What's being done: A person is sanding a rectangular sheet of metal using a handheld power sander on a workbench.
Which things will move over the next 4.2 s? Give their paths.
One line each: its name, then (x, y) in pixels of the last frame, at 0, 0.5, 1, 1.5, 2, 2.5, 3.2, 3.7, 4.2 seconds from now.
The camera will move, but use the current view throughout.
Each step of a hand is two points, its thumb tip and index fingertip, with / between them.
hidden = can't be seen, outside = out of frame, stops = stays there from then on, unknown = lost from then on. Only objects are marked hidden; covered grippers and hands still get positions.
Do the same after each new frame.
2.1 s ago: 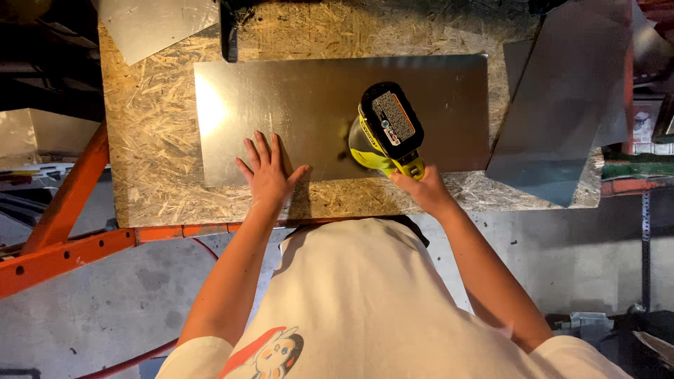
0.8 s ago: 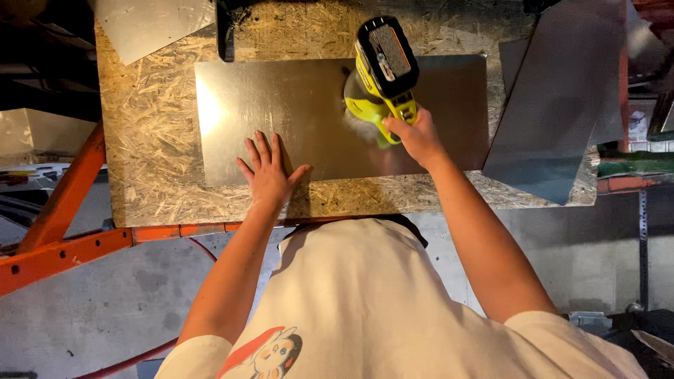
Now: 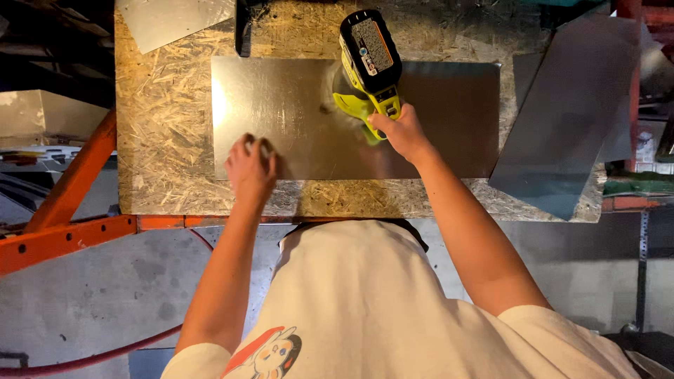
yellow-green cordless power sander: (368, 74) (359, 89) (355, 102) (368, 108) (374, 111) (364, 111) (351, 134) (375, 117) (381, 71)
left hand: (277, 156)/(266, 141) (263, 175)/(248, 152) (264, 179)/(248, 154) (269, 184)/(254, 156) (267, 181)/(251, 156) (265, 180)/(252, 155) (268, 176)/(252, 152) (267, 174)/(255, 150) (269, 174)/(257, 149)
right hand: (371, 121)/(376, 122) (363, 133)/(368, 137) (361, 144)/(364, 142) (372, 149)/(372, 140) (377, 153)/(380, 149) (376, 157)/(376, 147) (352, 178)/(367, 146) (364, 157)/(385, 145) (386, 117)/(390, 118)

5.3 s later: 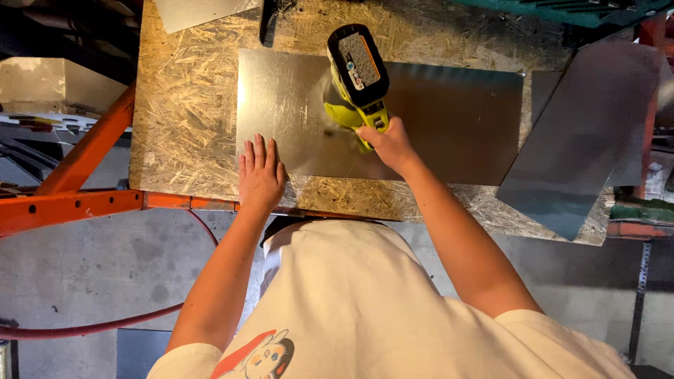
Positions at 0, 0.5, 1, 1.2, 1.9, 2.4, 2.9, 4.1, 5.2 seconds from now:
yellow-green cordless power sander: (356, 84) (346, 110) (345, 132) (351, 131) (367, 110) (351, 91) (335, 70) (316, 108) (347, 116)
right hand: (360, 132)/(366, 135) (359, 157)/(360, 151) (357, 179)/(359, 163) (357, 181)/(365, 159) (368, 154)/(374, 153) (358, 133)/(363, 137) (338, 112)/(349, 122) (329, 151)/(343, 161) (355, 165)/(359, 159)

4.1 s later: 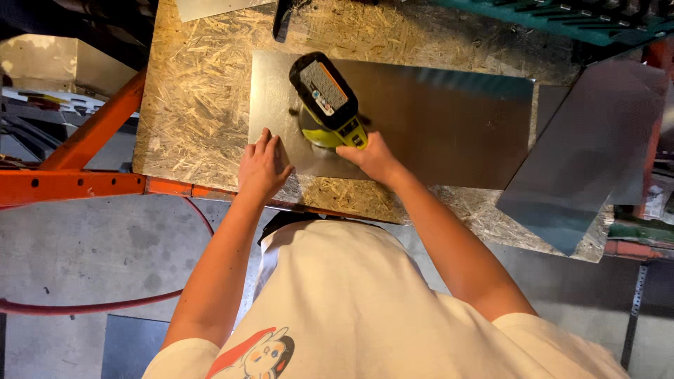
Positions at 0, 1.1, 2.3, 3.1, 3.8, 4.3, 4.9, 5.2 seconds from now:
yellow-green cordless power sander: (325, 105) (355, 116) (310, 66) (307, 77) (298, 99) (291, 127) (325, 118) (332, 100)
left hand: (292, 169)/(280, 137) (293, 171)/(277, 137) (292, 174)/(277, 139) (250, 177)/(259, 169) (252, 183)/(258, 166) (255, 183)/(259, 165) (258, 184)/(265, 163) (270, 200)/(265, 162)
right hand: (335, 149)/(349, 159) (360, 165)/(364, 160) (317, 108)/(327, 115) (320, 123)/(327, 127) (312, 146)/(326, 155) (304, 169)/(321, 177) (334, 164)/(343, 172) (340, 148)/(342, 141)

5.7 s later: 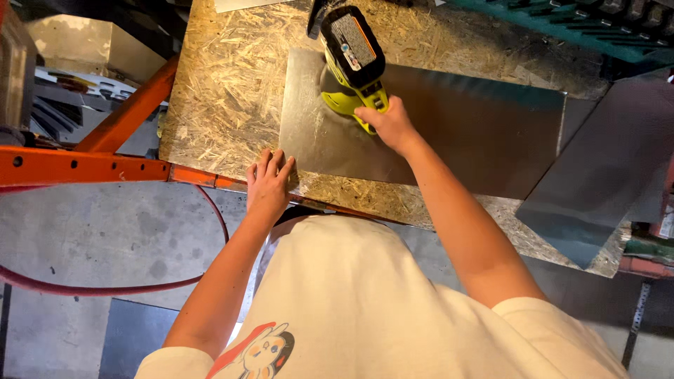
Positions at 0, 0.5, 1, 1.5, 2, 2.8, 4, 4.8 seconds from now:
yellow-green cordless power sander: (351, 67) (325, 54) (313, 63) (322, 80) (315, 100) (310, 125) (337, 83) (345, 56)
left hand: (289, 190)/(293, 160) (292, 195)/(293, 160) (293, 194)/(295, 159) (277, 177)/(289, 162) (265, 169)/(275, 161) (264, 167)/(272, 156) (294, 177)/(297, 153) (299, 176)/(301, 153)
right hand: (355, 113)/(364, 119) (336, 101)/(343, 103) (329, 113)/(337, 116) (338, 128)/(352, 135) (334, 145)/(348, 149) (332, 164)/(332, 155) (348, 126)/(361, 135) (355, 106)/(361, 107)

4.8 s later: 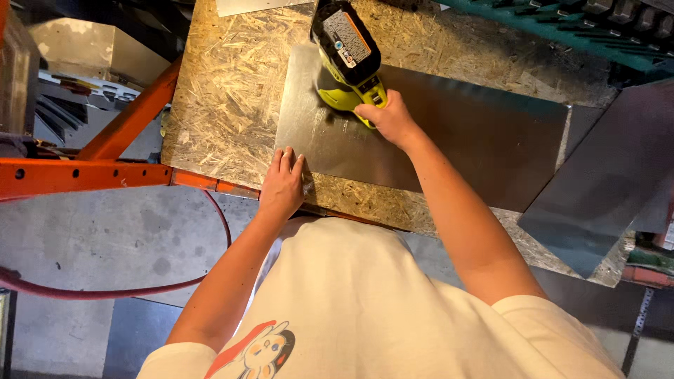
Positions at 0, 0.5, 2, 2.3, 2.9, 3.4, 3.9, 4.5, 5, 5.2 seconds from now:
yellow-green cordless power sander: (347, 62) (367, 78) (364, 128) (367, 132) (376, 142) (390, 129) (406, 107) (407, 73) (384, 100) (390, 116)
left hand: (299, 181)/(302, 158) (301, 180)/(302, 157) (299, 183)/(303, 160) (298, 189)/(304, 160) (298, 190)/(303, 160) (305, 182)/(305, 162) (316, 182)/(315, 157) stops
right hand: (356, 112)/(362, 113) (372, 130)/(377, 132) (386, 186)/(373, 179) (381, 185)/(388, 165) (402, 194)/(401, 174) (394, 174)/(402, 148) (406, 153)/(411, 149) (409, 122)/(413, 123) (390, 149)/(396, 154) (391, 163)/(394, 158)

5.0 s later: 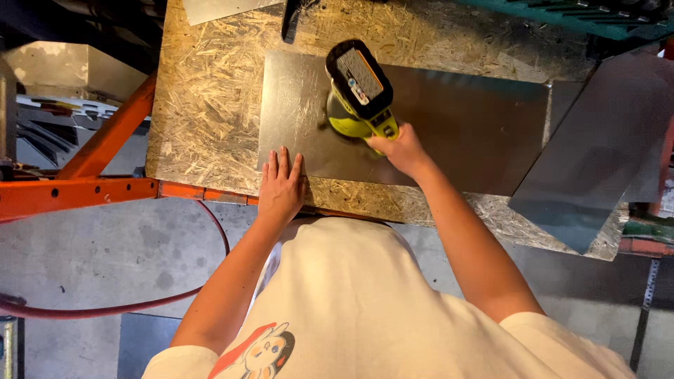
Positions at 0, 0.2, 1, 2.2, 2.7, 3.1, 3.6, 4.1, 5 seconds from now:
yellow-green cordless power sander: (358, 95) (367, 110) (429, 109) (409, 106) (413, 131) (411, 134) (408, 137) (447, 138) (442, 94)
left hand: (304, 183)/(300, 156) (304, 183)/(300, 155) (304, 183)/(301, 155) (306, 181)/(301, 154) (303, 178)/(299, 152) (300, 177)/(293, 151) (293, 175)/(283, 150) (283, 172)/(277, 149) (278, 161)/(272, 144)
right hand: (370, 143)/(376, 148) (373, 157)/(375, 151) (416, 149)/(423, 144) (404, 150)/(411, 149) (409, 172)/(417, 172) (408, 179)/(414, 176) (406, 182)/(410, 178) (435, 182)/(440, 173) (431, 137)/(438, 135)

